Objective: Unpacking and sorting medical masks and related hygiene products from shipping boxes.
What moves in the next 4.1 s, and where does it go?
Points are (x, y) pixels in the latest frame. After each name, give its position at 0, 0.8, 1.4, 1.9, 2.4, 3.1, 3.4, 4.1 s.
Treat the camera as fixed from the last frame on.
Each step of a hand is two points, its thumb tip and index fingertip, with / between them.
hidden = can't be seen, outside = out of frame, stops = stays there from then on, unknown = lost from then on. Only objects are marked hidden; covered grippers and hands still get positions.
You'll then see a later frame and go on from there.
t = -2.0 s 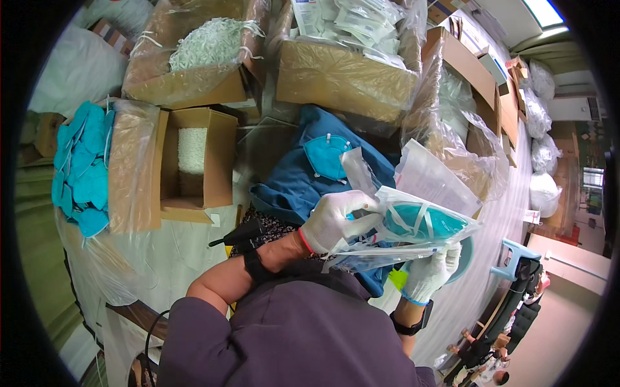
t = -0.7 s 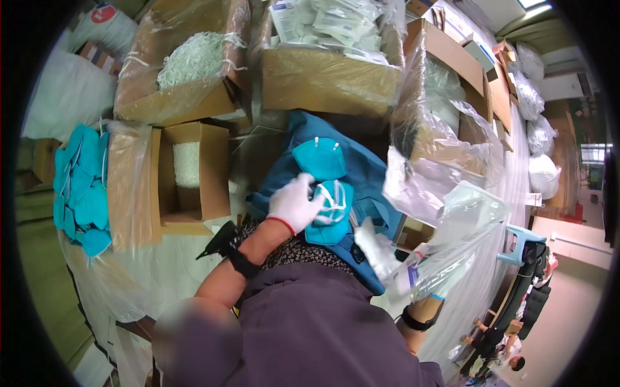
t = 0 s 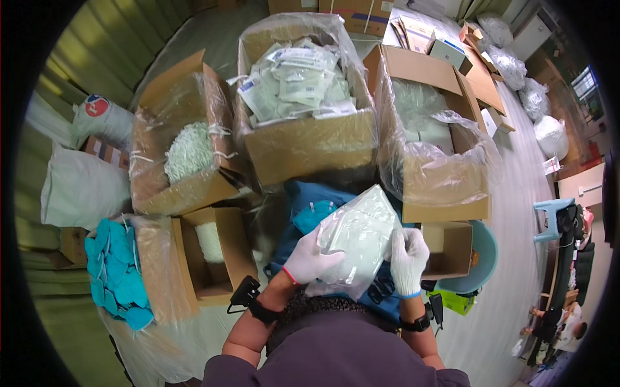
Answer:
clear printed mask wrapper: (356, 240) (307, 72) hidden hidden hidden hidden hidden hidden
white and blue mask pouch: hidden (427, 237) (404, 240) (439, 257) (369, 280) (381, 283) (361, 279) (359, 240)
teal folded mask: hidden hidden hidden hidden hidden hidden (375, 274) (355, 249)
left hand: (343, 256)/(341, 216) (260, 68)/(271, 70) (290, 200)/(292, 197) (385, 230)/(385, 220) (383, 262)/(380, 259) (379, 284)/(381, 285) (342, 251)/(339, 248) (344, 253)/(345, 259)
right hand: (399, 230)/(396, 238) (464, 232)/(459, 231) (401, 241)/(414, 244) (458, 257)/(453, 256) (393, 255)/(396, 256) (398, 229)/(393, 234) (433, 262)/(396, 244) (385, 271)/(383, 262)

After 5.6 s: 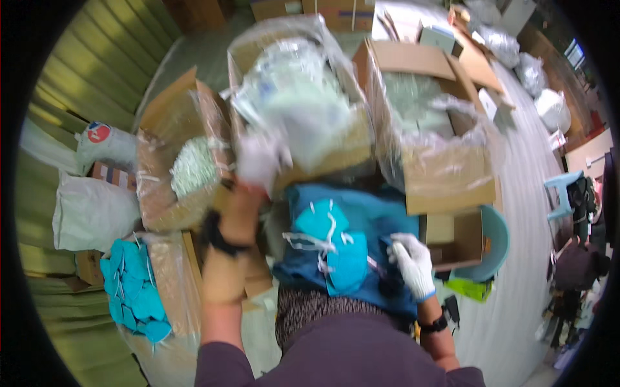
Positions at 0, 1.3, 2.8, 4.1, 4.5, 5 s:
white and blue mask pouch: (302, 121) (301, 93) stops
teal folded mask: (347, 259) (358, 262) (388, 272) (380, 230) (364, 255) (381, 275)
bunch of white elastic straps: (312, 241) (347, 240) (319, 223) (362, 265) (338, 233) (296, 213)
left hand: (286, 138)/(284, 140) (347, 258)/(348, 241) (297, 187)/(292, 193) (376, 240)/(378, 247) (331, 200)/(323, 201) (279, 195)/(274, 191)
right hand: (398, 245)/(395, 237) (411, 250)/(415, 242) (379, 275)/(374, 275) (381, 243)/(379, 227) (360, 262)/(365, 245) (379, 284)/(378, 268)

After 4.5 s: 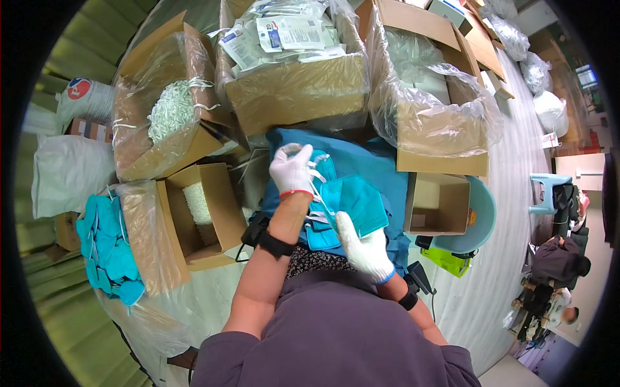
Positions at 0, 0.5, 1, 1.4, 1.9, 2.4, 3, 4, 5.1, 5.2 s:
teal folded mask: (321, 168) (321, 168) (318, 164) (314, 145) (379, 157) (365, 171) (331, 202) (371, 167) (393, 206) (393, 206)
teal folded mask: (355, 204) (382, 227) (386, 222) (374, 225) (374, 225) (374, 225) (374, 225) (374, 225) hidden hidden
bunch of white elastic straps: (318, 184) (274, 161) (301, 182) (289, 185) (316, 167) (313, 159) (311, 153) hidden (270, 157) (273, 159)
left hand: (313, 147)/(304, 148) (256, 140)/(251, 136) (288, 170)/(294, 167) (286, 161)/(287, 156) (323, 173)/(319, 138) (351, 184)/(358, 174) (308, 124)/(305, 131) (346, 170)/(346, 186) (269, 118)/(260, 136) (270, 119)/(261, 137)
right hand: (342, 217)/(348, 198) (363, 243)/(362, 225) (379, 234)/(402, 248) (387, 227)/(410, 230) (380, 172)/(375, 174) (356, 184)/(354, 167) (331, 209)/(328, 199) (361, 178)/(364, 160) (393, 232)/(408, 231) (399, 223)/(412, 223)

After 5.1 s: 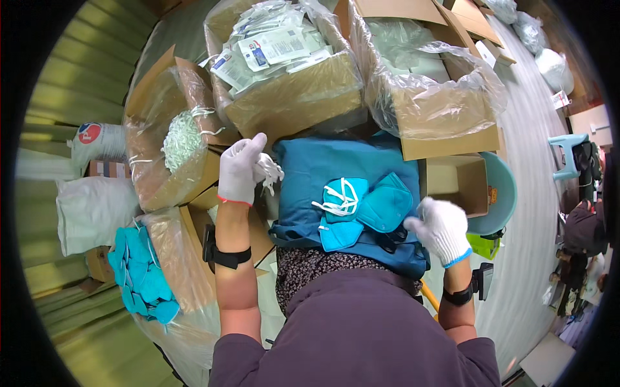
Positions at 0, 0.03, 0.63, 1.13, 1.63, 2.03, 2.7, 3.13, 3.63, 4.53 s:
bunch of white elastic straps: (268, 171) (270, 173) (301, 179) (307, 196) (299, 208) (330, 207) (341, 198) (346, 195) (339, 189) (295, 220)
left hand: (260, 135)/(255, 154) (260, 136)/(256, 155) (266, 133)/(261, 154) (271, 165)/(268, 182) (348, 223)/(351, 190) (327, 199)/(330, 202) (340, 197)/(348, 209) (345, 185)/(360, 190) (344, 189)/(358, 191) (292, 207)/(293, 216)
right hand: (405, 223)/(422, 219) (410, 213)/(424, 211) (325, 204)/(319, 211) (340, 210)/(344, 223) (330, 212)/(329, 217) (355, 182)/(350, 197) (349, 205)/(345, 198) (356, 191)/(352, 185) (351, 200)/(354, 197) (435, 191)/(425, 183)

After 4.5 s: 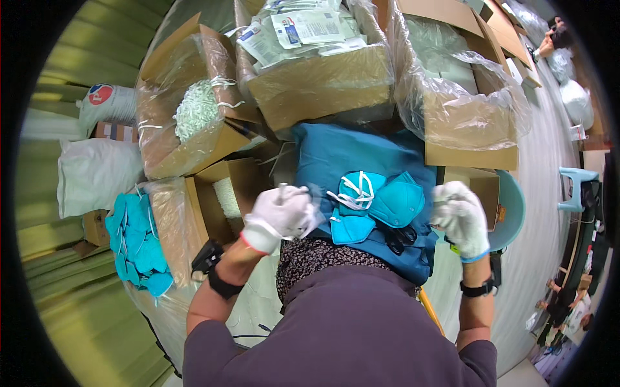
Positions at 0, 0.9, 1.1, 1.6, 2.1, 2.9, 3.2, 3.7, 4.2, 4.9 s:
bunch of white elastic straps: (310, 208) (351, 217) (350, 238) (325, 228) (330, 232) (224, 229) (215, 240) (163, 132) hidden hidden
left hand: (310, 195)/(309, 203) (349, 199)/(343, 211) (350, 226)/(335, 235) (333, 219)/(320, 220) (347, 220)/(340, 235) (192, 209)/(204, 211) (212, 243)/(210, 231) (144, 121)/(143, 112) (261, 141)/(262, 136) (343, 174)/(341, 170)
right hand: (455, 201)/(446, 191) (355, 212)/(359, 228) (379, 242)/(387, 252) (350, 206)/(349, 208) (347, 226)/(346, 229) (327, 166)/(317, 181) (238, 176)/(231, 181) (337, 181)/(329, 194) (437, 186)/(430, 188) (419, 203)/(426, 202)

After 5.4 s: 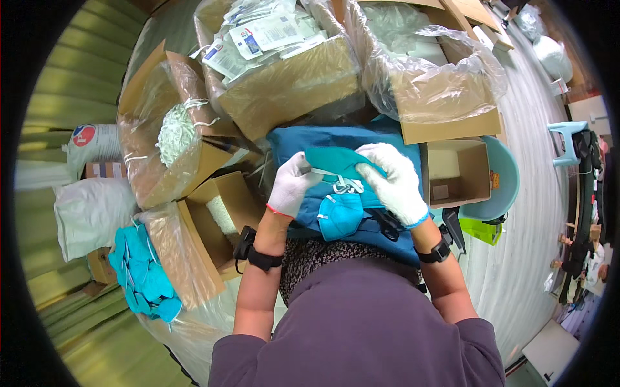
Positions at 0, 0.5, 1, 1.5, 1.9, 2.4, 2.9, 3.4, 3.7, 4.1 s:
teal folded mask: (341, 163) (392, 139) (393, 139) (375, 154) (364, 155) (352, 149) (352, 141) (362, 152) (389, 150) (409, 129)
teal folded mask: (340, 217) (342, 208) (292, 168) (302, 157) (340, 160) (345, 148) (351, 141) (366, 147) (391, 147) (404, 128)
left hand: (319, 175)/(323, 163) (330, 232)/(333, 219) (264, 178)/(266, 171) (271, 164)/(273, 158) (298, 161)/(302, 153) (334, 159)/(336, 149) (338, 142)/(335, 138) (342, 113)/(335, 112) (358, 107)/(355, 105) (334, 109)/(326, 100)
right hand: (363, 168)/(363, 155) (409, 151)/(405, 148) (415, 148)/(409, 146) (401, 148)/(396, 148) (367, 161)/(372, 149) (387, 139)/(399, 116) (334, 164)/(333, 147) (348, 165)/(347, 158) (376, 162)/(374, 158) (383, 150)/(381, 145)

